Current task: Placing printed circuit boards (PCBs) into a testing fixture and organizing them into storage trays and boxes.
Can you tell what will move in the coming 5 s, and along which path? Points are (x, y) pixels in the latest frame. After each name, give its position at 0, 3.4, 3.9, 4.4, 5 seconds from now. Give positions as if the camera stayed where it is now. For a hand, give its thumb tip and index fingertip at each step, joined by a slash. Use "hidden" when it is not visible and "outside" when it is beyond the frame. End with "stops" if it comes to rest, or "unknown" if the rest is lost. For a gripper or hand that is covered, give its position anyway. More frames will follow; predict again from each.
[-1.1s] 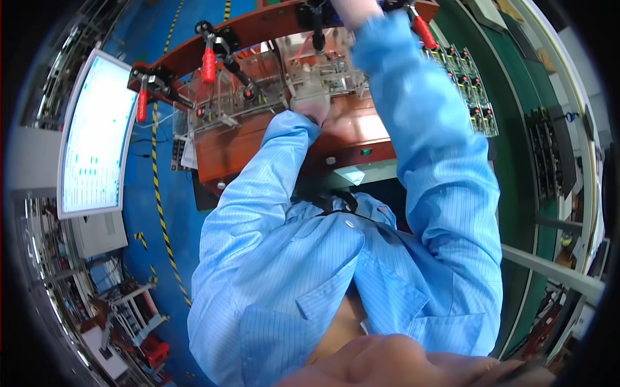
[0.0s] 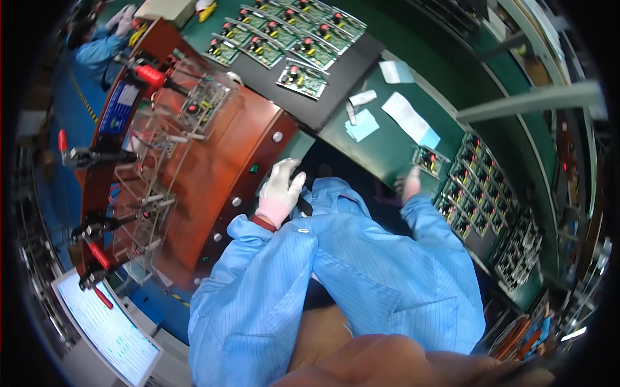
left hand: (301, 176)/(296, 163) (214, 162)/(193, 152) (213, 166)/(198, 158) (223, 171)/(214, 159) (223, 172)/(220, 161)

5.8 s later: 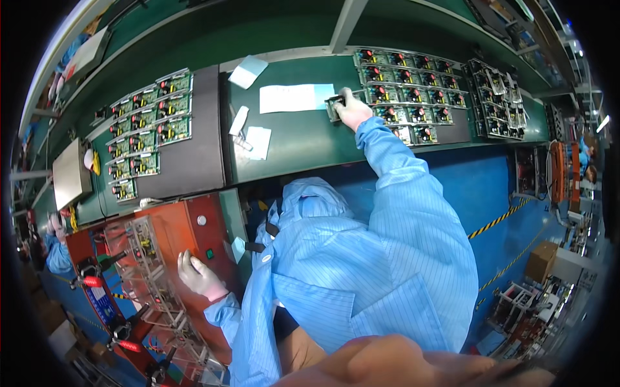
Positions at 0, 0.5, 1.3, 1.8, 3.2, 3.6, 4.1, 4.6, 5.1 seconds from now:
green circuit board: (337, 106) (446, 98) (440, 125) (446, 110) hidden hidden hidden hidden hidden
left hand: (191, 258)/(185, 251) (219, 219)/(214, 210) (303, 257)/(297, 250) (309, 273)/(304, 269) (306, 338)/(301, 337) (280, 338)/(276, 336) (265, 329)/(262, 326) (267, 304)/(265, 304) (265, 304)/(265, 301)
right hand: (338, 104)/(344, 94) (445, 96)/(455, 92) (439, 124)/(443, 113) (436, 109)/(441, 101) (256, 286)/(253, 284) (265, 283)/(262, 282) (264, 261)/(260, 259) (249, 260)/(247, 258) (248, 257)/(247, 254)

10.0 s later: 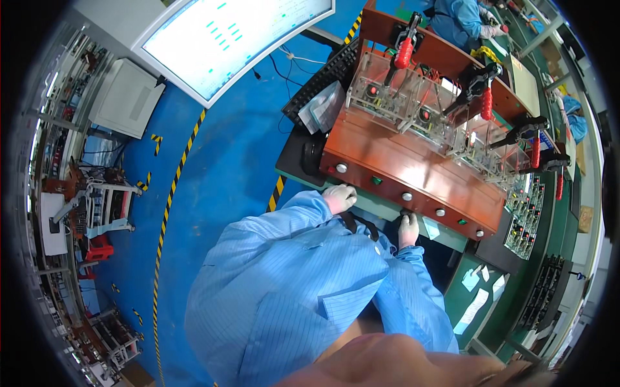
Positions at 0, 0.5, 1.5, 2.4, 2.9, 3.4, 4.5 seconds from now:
left hand: (354, 199)/(353, 197) (354, 200)/(352, 196) (359, 201)/(359, 197) (358, 199)/(358, 195) (360, 200)/(360, 195) (354, 201)/(355, 196) (358, 151)/(365, 150)
right hand: (405, 215)/(405, 213) (406, 215)/(405, 212) (409, 214)/(411, 210) (410, 210)/(409, 207) (411, 213)/(409, 209) (407, 215)/(404, 211) (407, 89)/(417, 64)

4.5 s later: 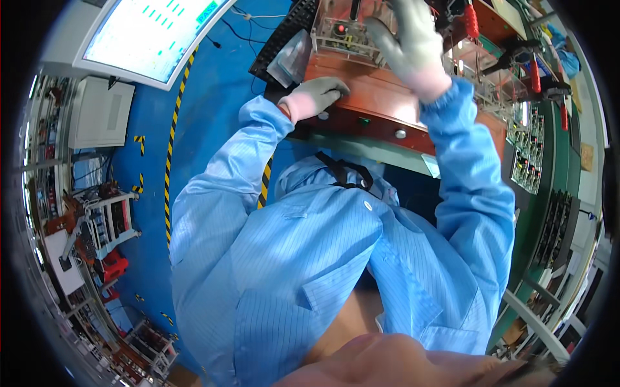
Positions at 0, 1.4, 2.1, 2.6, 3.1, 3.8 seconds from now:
green circuit board: (345, 32) (345, 32) (357, 58) (441, 180) (471, 262) hidden
red-handled toggle clamp: (356, 8) outside outside stops
left hand: (338, 95)/(346, 93) (364, 126)/(368, 105) (351, 54)/(348, 47) (425, 163)/(436, 144) (434, 172)/(437, 163) (406, 168)/(407, 160)
right hand: (374, 13)/outside outside (339, 95)/(336, 90) (441, 183)/(427, 175) (462, 249)/(446, 242) (509, 195)/(508, 192)

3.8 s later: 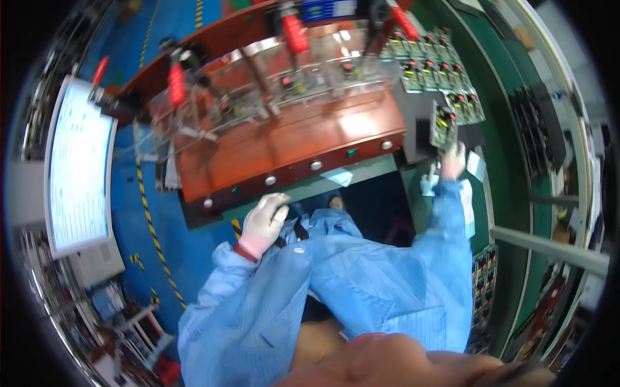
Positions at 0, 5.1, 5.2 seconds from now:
green circuit board: (444, 126) (186, 129) (186, 129)
left hand: (286, 210)/(287, 200) (187, 193)/(182, 168) (253, 185)/(248, 157)
right hand: (453, 143)/(452, 140) (190, 210)/(180, 197) (245, 210)/(240, 199)

